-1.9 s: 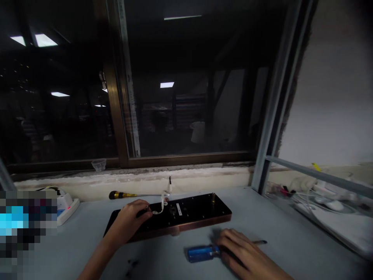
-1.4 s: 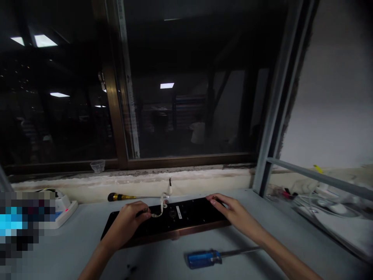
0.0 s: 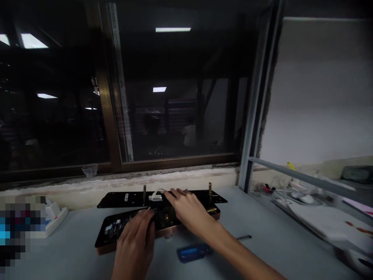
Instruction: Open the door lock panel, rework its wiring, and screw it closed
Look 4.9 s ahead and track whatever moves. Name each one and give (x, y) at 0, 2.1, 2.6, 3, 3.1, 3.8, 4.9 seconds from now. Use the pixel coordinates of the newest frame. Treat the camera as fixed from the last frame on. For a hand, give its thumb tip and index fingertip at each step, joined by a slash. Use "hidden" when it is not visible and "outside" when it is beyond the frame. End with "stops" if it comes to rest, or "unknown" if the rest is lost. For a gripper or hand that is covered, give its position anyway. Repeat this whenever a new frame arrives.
copper-edged door lock panel: (160, 222) (160, 222) (160, 222) (163, 221) (163, 221) (167, 213) (166, 218)
black lock back plate: (162, 198) hidden outside hidden hidden hidden hidden

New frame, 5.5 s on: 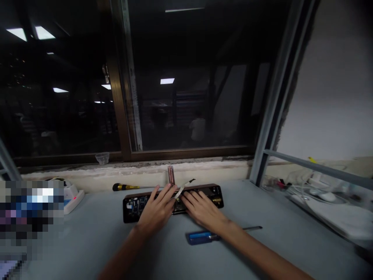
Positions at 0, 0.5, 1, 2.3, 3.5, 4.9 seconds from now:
copper-edged door lock panel: (173, 204) (172, 204) (171, 204) (171, 204) (182, 202) (177, 202)
brass-colored metal mechanism plate: (184, 203) (183, 202) (184, 202) (248, 253) (255, 274) (255, 274)
small round metal hub: hidden hidden hidden (236, 247) (230, 272) (230, 272)
left hand: (173, 208)/(176, 200) (179, 205)/(181, 200) (177, 199)/(182, 189) (186, 209)/(189, 204) (160, 201)/(162, 195) (141, 201)/(150, 198)
right hand: (187, 208)/(180, 196) (188, 206)/(181, 194) (187, 210)/(183, 195) (259, 268)/(235, 237) (249, 238)/(237, 228) (220, 191)/(216, 185)

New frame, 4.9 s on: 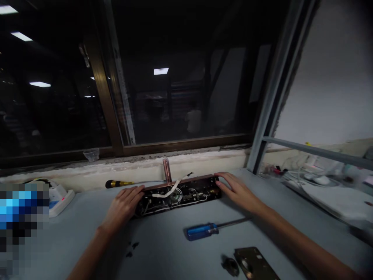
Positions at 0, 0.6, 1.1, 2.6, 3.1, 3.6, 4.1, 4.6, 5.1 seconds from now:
white sleeved cable: (171, 191) (171, 191) (171, 191) (171, 191) (165, 196) (171, 190) (173, 192) (174, 193) (183, 190)
left hand: (135, 198)/(144, 194) (136, 198)/(145, 196) (136, 199)/(145, 196) (141, 189)/(135, 197) (133, 189)/(132, 190) (136, 192)/(140, 188) stops
right hand: (218, 182)/(213, 176) (212, 191)/(210, 175) (212, 191)/(210, 175) (214, 192)/(210, 177) (173, 195)/(170, 195) (140, 197)/(140, 195) (141, 198)/(140, 196) (142, 197)/(140, 196) (147, 192)/(148, 198)

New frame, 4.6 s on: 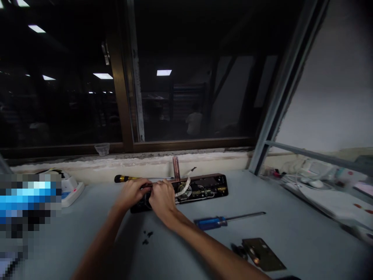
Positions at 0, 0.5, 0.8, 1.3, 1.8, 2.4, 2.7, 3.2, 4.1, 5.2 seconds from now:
white sleeved cable: (184, 188) (196, 184) (204, 178) (279, 246) outside (228, 278) hidden hidden hidden hidden
left hand: (149, 187)/(152, 185) (150, 187)/(151, 184) (152, 186)/(149, 184) (251, 272)/(253, 230) outside outside (136, 211)/(141, 210) (143, 192)/(141, 200) unknown
right hand: (154, 190)/(151, 189) (163, 184)/(163, 190) (205, 157)/(205, 163) outside/(368, 142) (240, 250)/(240, 249) (238, 250)/(238, 258) (214, 209)/(215, 217) (235, 178)/(233, 176) (220, 178)/(217, 173) (219, 179)/(217, 173)

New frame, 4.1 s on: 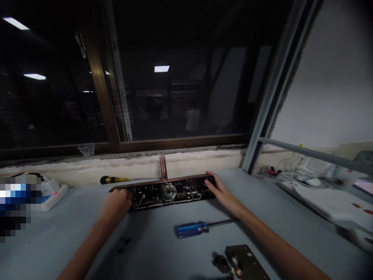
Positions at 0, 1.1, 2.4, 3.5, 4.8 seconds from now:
thin gray connector cable: hidden (141, 201) (142, 201) hidden outside

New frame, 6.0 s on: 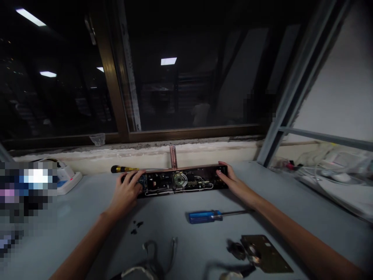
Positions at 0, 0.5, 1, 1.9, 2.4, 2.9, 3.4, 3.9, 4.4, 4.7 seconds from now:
left hand: (138, 187)/(139, 190) (137, 186)/(140, 189) (137, 186)/(138, 190) (136, 188)/(139, 192) (137, 188)/(140, 191) (144, 188)/(146, 192) (167, 184)/(167, 188) (167, 184)/(167, 186) (171, 185)/(171, 185) (173, 187)/(174, 183)

